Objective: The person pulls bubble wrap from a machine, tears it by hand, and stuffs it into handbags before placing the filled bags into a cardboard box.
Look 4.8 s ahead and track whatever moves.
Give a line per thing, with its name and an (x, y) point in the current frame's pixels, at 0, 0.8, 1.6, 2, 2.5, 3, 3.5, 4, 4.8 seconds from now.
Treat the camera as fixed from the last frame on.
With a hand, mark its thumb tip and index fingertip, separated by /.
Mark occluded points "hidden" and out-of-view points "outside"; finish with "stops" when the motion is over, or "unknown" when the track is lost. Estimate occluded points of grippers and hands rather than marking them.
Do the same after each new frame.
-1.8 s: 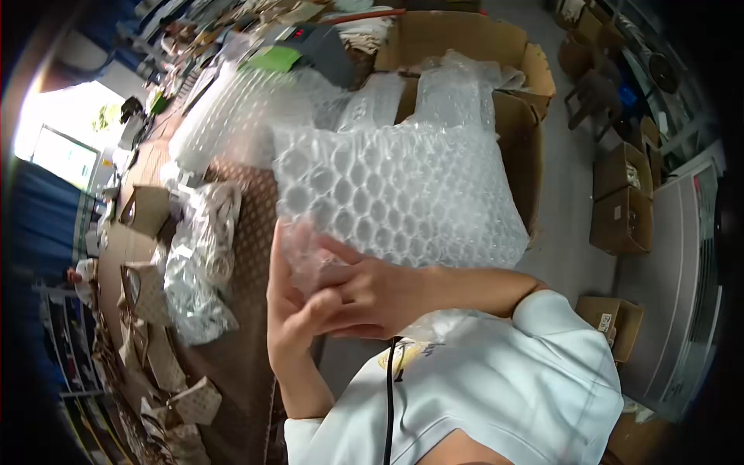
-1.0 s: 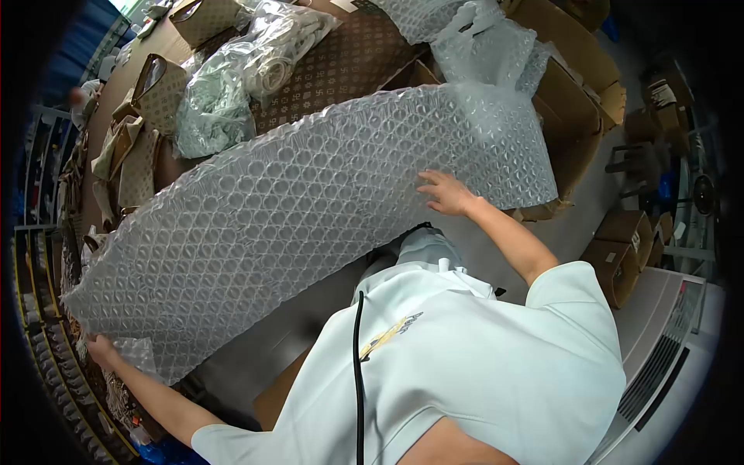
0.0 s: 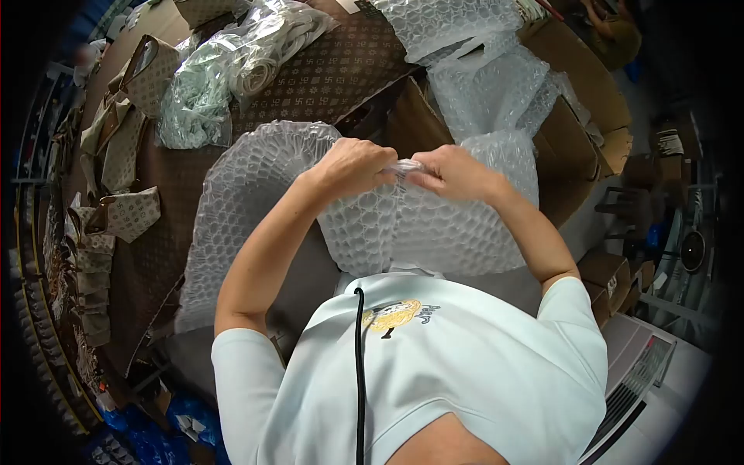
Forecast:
clear bubble wrap sheet: (349, 209) (315, 94) (205, 28) (177, 39) (155, 119) (152, 183) (197, 233) (106, 176) (169, 195)
left hand: (391, 181)/(383, 168) (217, 53)/(183, 52) (217, 177)/(224, 179) (163, 111)/(167, 113) (133, 194)/(139, 191) (136, 247)/(137, 240) (195, 280)/(186, 274) (148, 183)/(121, 174) (165, 253)/(161, 258)
right hand: (414, 180)/(423, 176) (322, 68)/(328, 24) unknown

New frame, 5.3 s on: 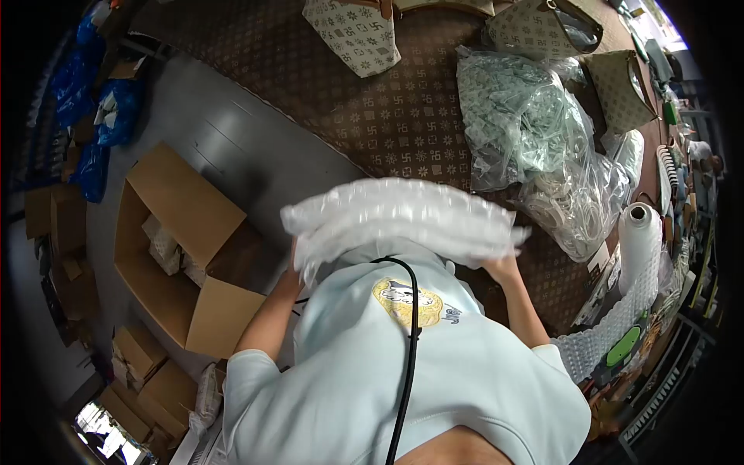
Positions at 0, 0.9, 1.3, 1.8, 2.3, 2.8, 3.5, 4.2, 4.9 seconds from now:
clear bubble wrap sheet: (401, 221) (428, 61) (407, 64) (437, 81) (448, 70) (453, 86) (378, 97) outside outside
cream patterned handbag with brown trim: (352, 33) (352, 33) (352, 33) (352, 33) (352, 33) (346, 45) (379, 66) (423, 36) (389, 38)
left hand: (327, 220)/(339, 211) (417, 113)/(400, 76) (364, 146)/(388, 105) (366, 50)/(399, 2) (413, 91)/(441, 21) outside (369, 25)/(385, 19) outside outside
right hand: (468, 253)/(479, 214) (383, 137)/(455, 82) (370, 95)/(421, 88) (456, 94)/(477, 96) (417, 87)/(464, 86) (392, 16)/(425, 11) (396, 59)/(390, 60) (306, 25)/outside outside

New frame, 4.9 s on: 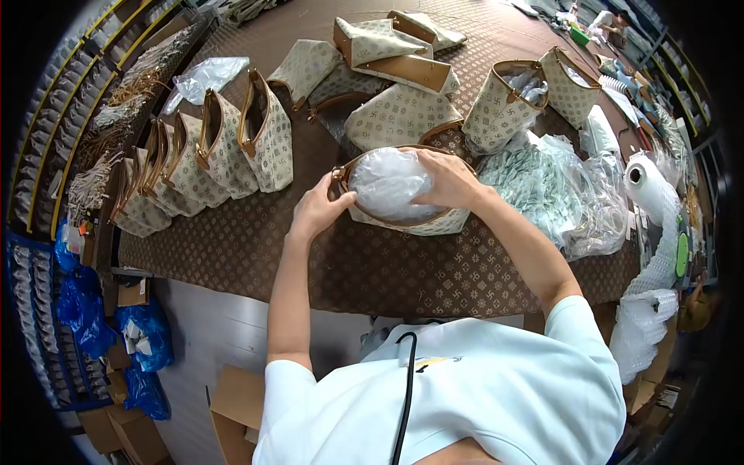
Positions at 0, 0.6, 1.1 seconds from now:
clear bubble wrap sheet: (391, 184) (432, 227) (445, 248)
cream patterned handbag with brown trim: (409, 203) (425, 231) (446, 241)
left hand: (351, 196)/(333, 171) (364, 223)/(367, 216) (411, 209)/(408, 205)
right hand: (415, 201)/(406, 153) (385, 240)/(381, 231) (437, 260)/(448, 228)

